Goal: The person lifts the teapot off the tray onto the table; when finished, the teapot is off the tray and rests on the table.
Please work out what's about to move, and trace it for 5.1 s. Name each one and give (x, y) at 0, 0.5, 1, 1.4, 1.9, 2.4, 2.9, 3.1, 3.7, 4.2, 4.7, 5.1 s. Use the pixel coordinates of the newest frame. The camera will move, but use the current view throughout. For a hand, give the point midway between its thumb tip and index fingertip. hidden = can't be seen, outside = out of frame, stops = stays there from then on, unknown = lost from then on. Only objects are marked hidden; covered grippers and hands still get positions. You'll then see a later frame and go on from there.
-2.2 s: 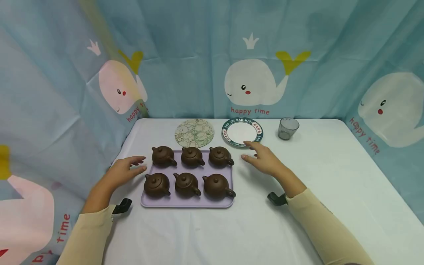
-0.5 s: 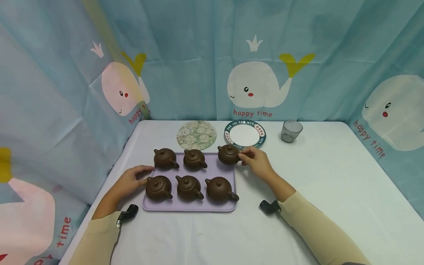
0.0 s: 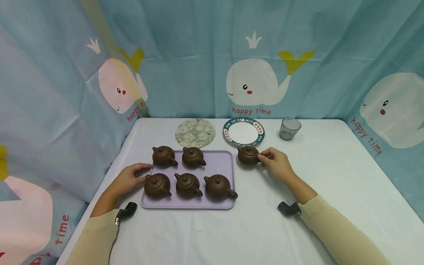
brown clay teapot: (218, 187) (218, 187) (218, 187) (218, 187) (218, 187) (217, 186) (222, 187) (227, 186) (252, 166) (282, 155) stops
right hand: (255, 156) (260, 158) (263, 159) (257, 165) (234, 191) (226, 195) (230, 190) (234, 188) (262, 171) (292, 159) stops

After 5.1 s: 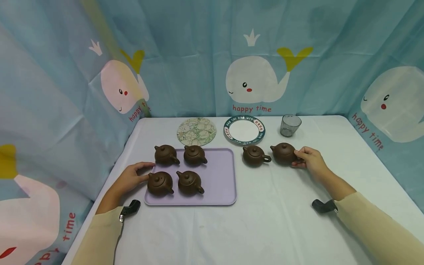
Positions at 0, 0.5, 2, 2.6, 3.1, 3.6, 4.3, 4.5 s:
brown clay teapot: (189, 183) (189, 183) (189, 183) (188, 183) (190, 185) (202, 177) (250, 160) (272, 153)
right hand: (293, 156) (294, 156) (210, 176) (193, 190) (195, 187) (208, 181) (258, 167) (280, 160)

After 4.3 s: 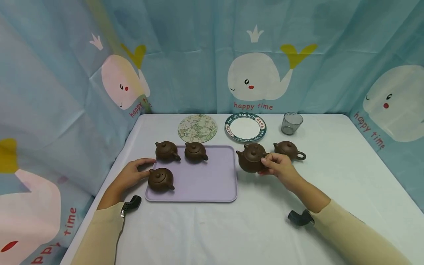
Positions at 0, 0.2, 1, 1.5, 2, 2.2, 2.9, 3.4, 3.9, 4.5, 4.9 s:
brown clay teapot: (252, 158) (274, 151) (320, 150) (319, 152) stops
right hand: (260, 165) (282, 158) (332, 156) (328, 157) (326, 156) (327, 157) (327, 145) (253, 156) (205, 157) (201, 156) (198, 154)

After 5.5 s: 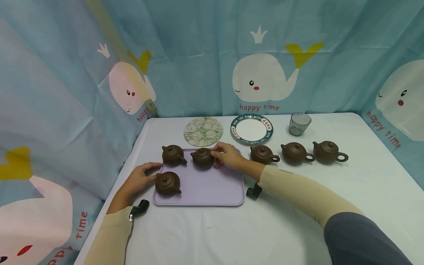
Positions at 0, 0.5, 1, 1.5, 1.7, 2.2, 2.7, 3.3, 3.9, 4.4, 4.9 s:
brown clay teapot: (203, 158) (221, 154) (252, 169) (263, 182) (265, 185) stops
right hand: (208, 154) (229, 152) (261, 169) (274, 183) (276, 186) (277, 190) (281, 178) (217, 182) (174, 191) (167, 191) (165, 188)

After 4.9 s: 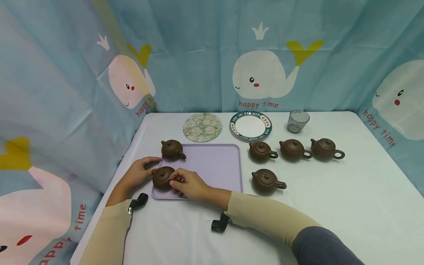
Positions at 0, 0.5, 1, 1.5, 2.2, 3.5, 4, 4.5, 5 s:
brown clay teapot: (164, 178) (168, 175) (187, 170) (220, 158) (276, 156) (301, 181) stops
right hand: (165, 183) (170, 177) (193, 174) (227, 163) (289, 162) (315, 185) (315, 181) (299, 161) (227, 150)

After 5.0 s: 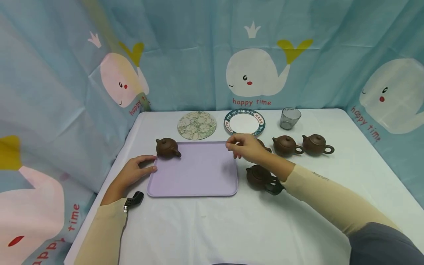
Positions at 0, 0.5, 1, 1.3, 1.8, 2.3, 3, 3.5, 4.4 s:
brown clay teapot: (167, 148) (167, 148) (166, 149) (166, 149) (171, 147) (185, 144) (227, 143) (274, 145) (330, 163)
right hand: (222, 147) (180, 149) (168, 153) (168, 153) (174, 150) (191, 147) (237, 147) (287, 151) (347, 173)

